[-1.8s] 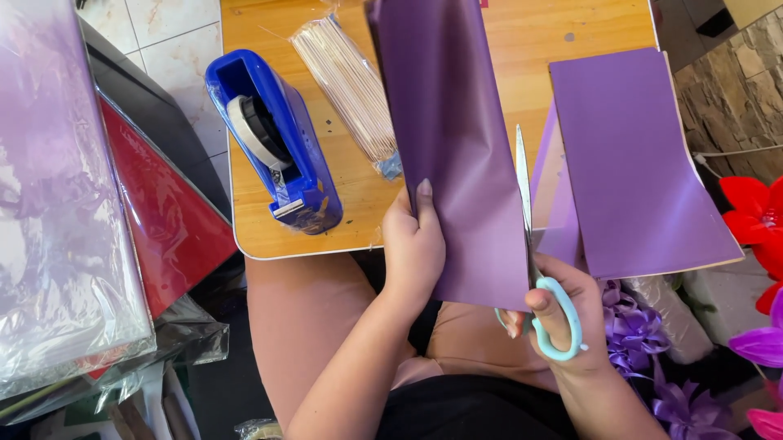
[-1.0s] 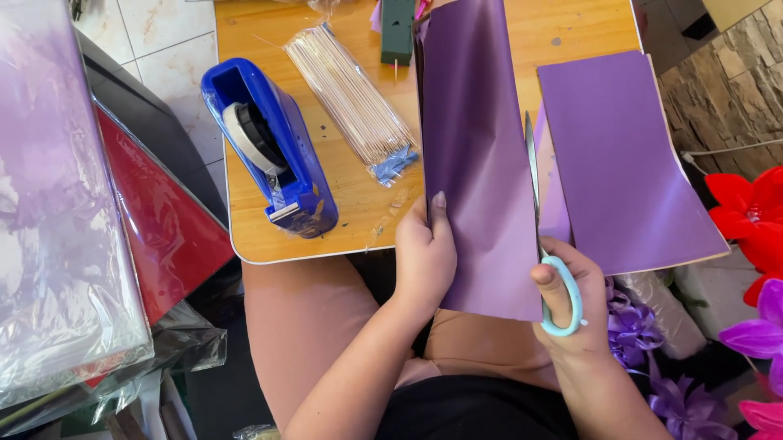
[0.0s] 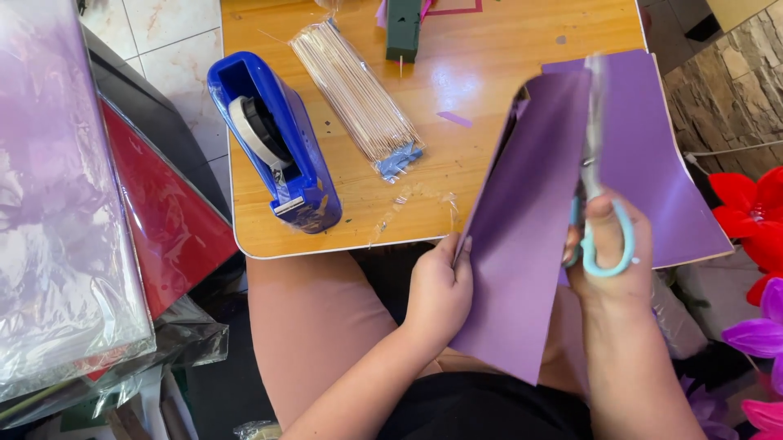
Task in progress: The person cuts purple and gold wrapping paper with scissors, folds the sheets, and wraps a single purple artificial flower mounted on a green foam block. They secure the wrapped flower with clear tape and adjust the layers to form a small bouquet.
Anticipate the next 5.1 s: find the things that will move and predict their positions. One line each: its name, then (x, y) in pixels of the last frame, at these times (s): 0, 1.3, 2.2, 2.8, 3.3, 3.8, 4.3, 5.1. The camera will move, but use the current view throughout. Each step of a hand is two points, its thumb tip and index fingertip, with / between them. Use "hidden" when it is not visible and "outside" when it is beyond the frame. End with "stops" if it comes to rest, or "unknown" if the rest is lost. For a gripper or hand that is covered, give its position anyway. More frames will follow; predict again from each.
scissors with light blue handles: (591, 181) (480, 101) (480, 101) (480, 101) (480, 101) (479, 127) (559, 113) (586, 122)
stack of purple wrapping sheets: (524, 220) (461, 114) (469, 99) stops
purple and gold wrapping sheet: hidden hidden (444, 118) (500, 166) (452, 167) (429, 166) (421, 172) (506, 196)
purple flower on green foam block with lilac wrap: (403, 24) (403, 24) (403, 24) (403, 24) (403, 24) (403, 24) (403, 24) outside
left hand: (466, 242)/(465, 264) (421, 157)/(409, 167) (467, 159)/(462, 168) (452, 154)/(461, 138) (459, 152)/(453, 123) (436, 148)/(426, 131) (421, 153)/(427, 138) (432, 19)/(395, 2)
right hand: (599, 200)/(587, 218) (648, 163)/(708, 133) (464, 211)/(467, 166) (567, 241)/(562, 230) (486, 302)/(475, 242) (466, 192)/(494, 135) (530, 165)/(570, 115) (495, 254)/(496, 245)

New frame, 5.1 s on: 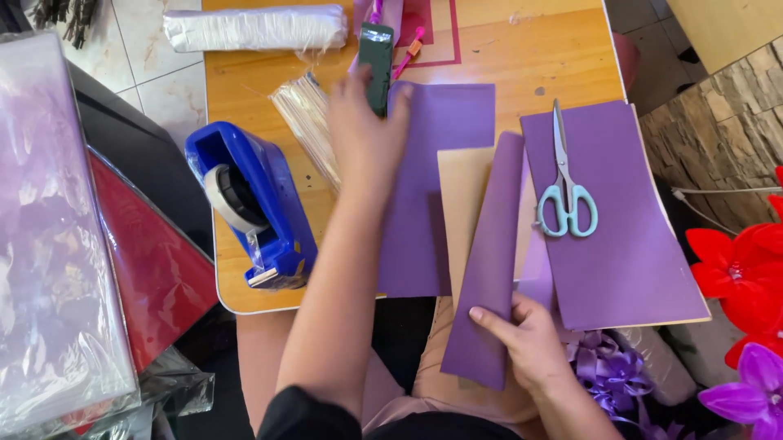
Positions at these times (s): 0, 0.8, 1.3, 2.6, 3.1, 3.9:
purple and gold wrapping sheet: (487, 251) (481, 273) (507, 251) (513, 241) stops
purple flower on green foam block with lilac wrap: (376, 55) (419, 186) (440, 326) stops
left hand: (405, 88)/(369, 69) (451, 219)/(430, 199) (442, 355)/(428, 336) (446, 356)/(434, 339) (445, 356)/(434, 342) (446, 351)/(434, 327)
right hand: (475, 312)/(477, 299) (462, 319)/(465, 304) (459, 311)/(464, 302) (466, 337)/(462, 330) (473, 359)/(455, 345) (452, 366)/(450, 341)

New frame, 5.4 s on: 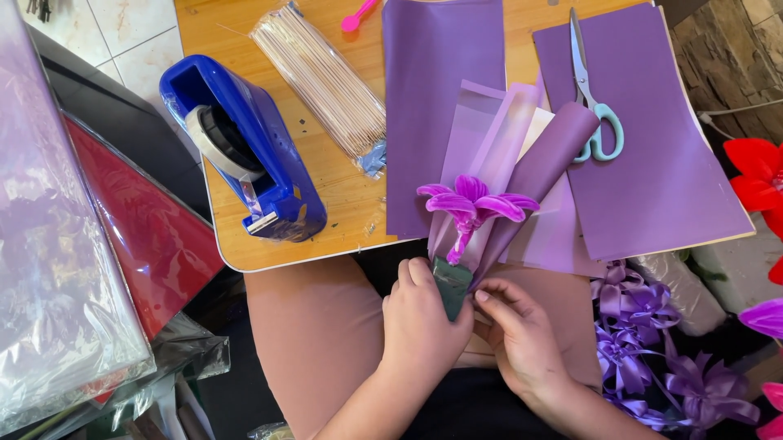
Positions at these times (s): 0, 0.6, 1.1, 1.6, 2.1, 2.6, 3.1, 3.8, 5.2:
purple and gold wrapping sheet: (532, 181) (558, 178) (630, 254) (553, 185) (542, 186) (561, 190) (561, 190) (527, 187) (527, 67)
purple flower on green foam block with lilac wrap: (456, 257) (443, 260) (444, 302) (407, 282) (404, 271) (422, 279) (425, 279) (407, 271) (379, 202)
left hand: (469, 301)/(431, 280) (447, 306)/(418, 274) (420, 295)/(406, 293) (418, 292)/(386, 285) (401, 307)/(370, 277) (415, 320)/(381, 290) (415, 320)/(383, 295) (400, 312)/(369, 289) (395, 258)/(357, 220)
right hand: (480, 297)/(480, 291) (473, 291)/(461, 264) (544, 215)/(495, 183) (680, 193)/(664, 124) (596, 170)/(601, 156) (530, 231)/(487, 215) (536, 198)/(494, 176) (650, 159)/(638, 132) (326, 359)/(328, 360)

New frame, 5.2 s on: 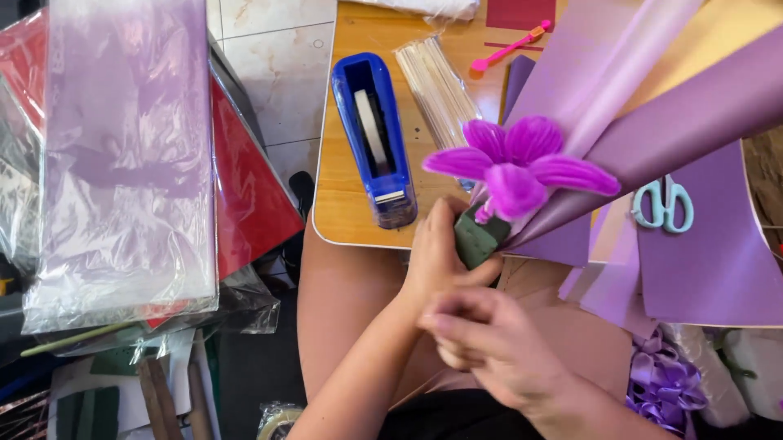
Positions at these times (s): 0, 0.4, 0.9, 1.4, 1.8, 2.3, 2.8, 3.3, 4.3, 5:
purple and gold wrapping sheet: (667, 128) (667, 143) (654, 136) (621, 118) (684, 286) (666, 237) (611, 91) (613, 173) (481, 183) (309, 176)
purple flower on green foam block with lilac wrap: (492, 208) (491, 209) (485, 208) (450, 224) (521, 323) (488, 288) (430, 225) (473, 255) (350, 300) (204, 329)
strip of clear tape: hidden (453, 221) (449, 229) (397, 213) (423, 254) (438, 251) hidden hidden hidden hidden
left hand: (493, 259)/(466, 219) (499, 263)/(485, 204) (495, 264)/(471, 226) (461, 282)/(426, 241) (492, 379)/(462, 321) (468, 349)/(438, 303) (442, 283)/(402, 250) (458, 307)/(429, 275) (384, 335)/(330, 302) (275, 348)/(222, 334)
right hand: (431, 323)/(431, 325) (525, 289)/(513, 294) (510, 246)/(512, 251) (447, 179)/(447, 183) (386, 221)/(429, 225) (417, 213)/(428, 220) (518, 284)/(510, 290) (481, 348)/(465, 321) (532, 277)/(519, 271) (394, 222)/(397, 225)

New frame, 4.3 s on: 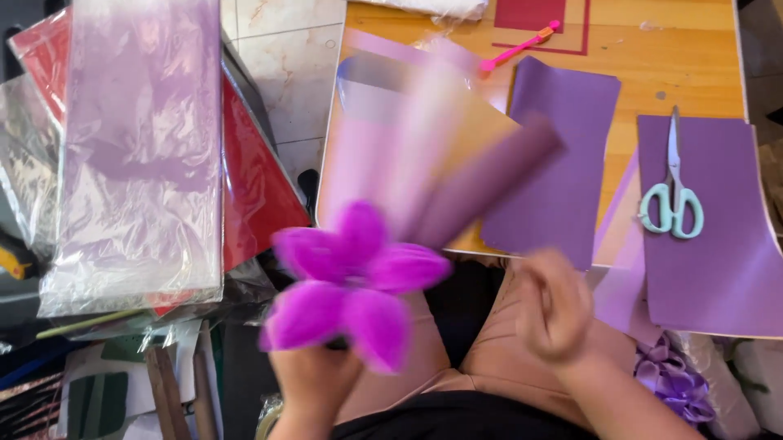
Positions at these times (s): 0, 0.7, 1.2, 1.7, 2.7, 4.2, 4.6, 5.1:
purple and gold wrapping sheet: (483, 181) (313, 170) (552, 256) (561, 232) (566, 238) (584, 191) (689, 161) outside
purple flower on green foam block with lilac wrap: (349, 293) (206, 316) (400, 319) (473, 274) (481, 272) (476, 260) (545, 265) (656, 300)
left hand: (381, 329)/(330, 295) (274, 338)/(224, 321) (382, 355)/(352, 304) (455, 310)/(434, 277) (463, 310)/(443, 278) (489, 299)/(445, 267) (534, 311)/(506, 252) (505, 228)/(484, 228)
right hand: (531, 276)/(518, 270) (395, 217)/(397, 221) (610, 187)/(615, 181) (665, 209)/(670, 203) (573, 204)/(591, 177) (726, 176)/(697, 172) (529, 309)/(532, 272) (642, 329)/(632, 308)

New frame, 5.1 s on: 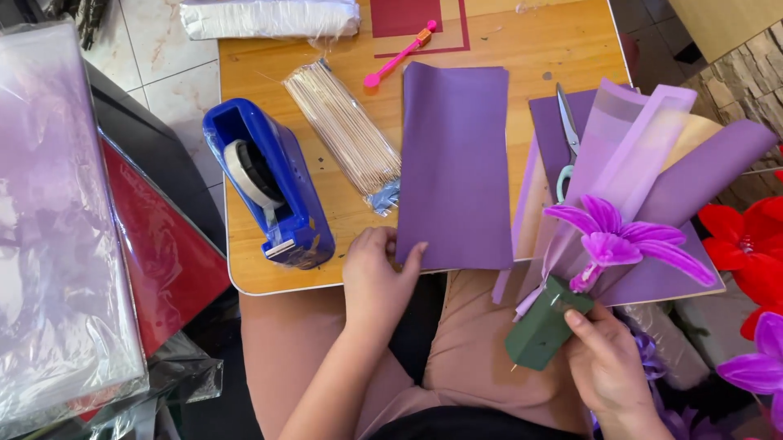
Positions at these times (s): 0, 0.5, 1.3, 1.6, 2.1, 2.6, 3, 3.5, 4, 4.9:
purple and gold wrapping sheet: (691, 177) (671, 177) (629, 174) (628, 166) (715, 156) (515, 150) (494, 156) (520, 172) (506, 181) (571, 156)
purple flower on green foam block with lilac wrap: (581, 281) (569, 282) (549, 284) (545, 277) (590, 271) (474, 276) (490, 295) (509, 297) (491, 300) (538, 293)
purple and gold wrapping sheet: (455, 167) (461, 165) (467, 175) (465, 181) (402, 148) stops
purple and gold wrapping sheet: hidden hidden hidden hidden (413, 171) (400, 242) (416, 280) (427, 279) (434, 285) (448, 266)
left hand: (420, 245)/(400, 250) (395, 224)/(397, 209) (392, 246)/(400, 209) (402, 273)/(414, 232) (376, 240)/(368, 223) (447, 328)/(451, 291) (418, 331)/(455, 299) (398, 295)/(461, 275) (413, 306)/(490, 304) (420, 307)/(495, 302)
right hand: (573, 313)/(562, 292) (563, 316)/(554, 290) (547, 317)/(537, 296) (545, 312)/(535, 290) (585, 305)/(579, 279) (479, 308)/(461, 295) (503, 329)/(487, 313) (522, 326)/(506, 306) (506, 330)/(500, 312) (551, 329)/(542, 308)

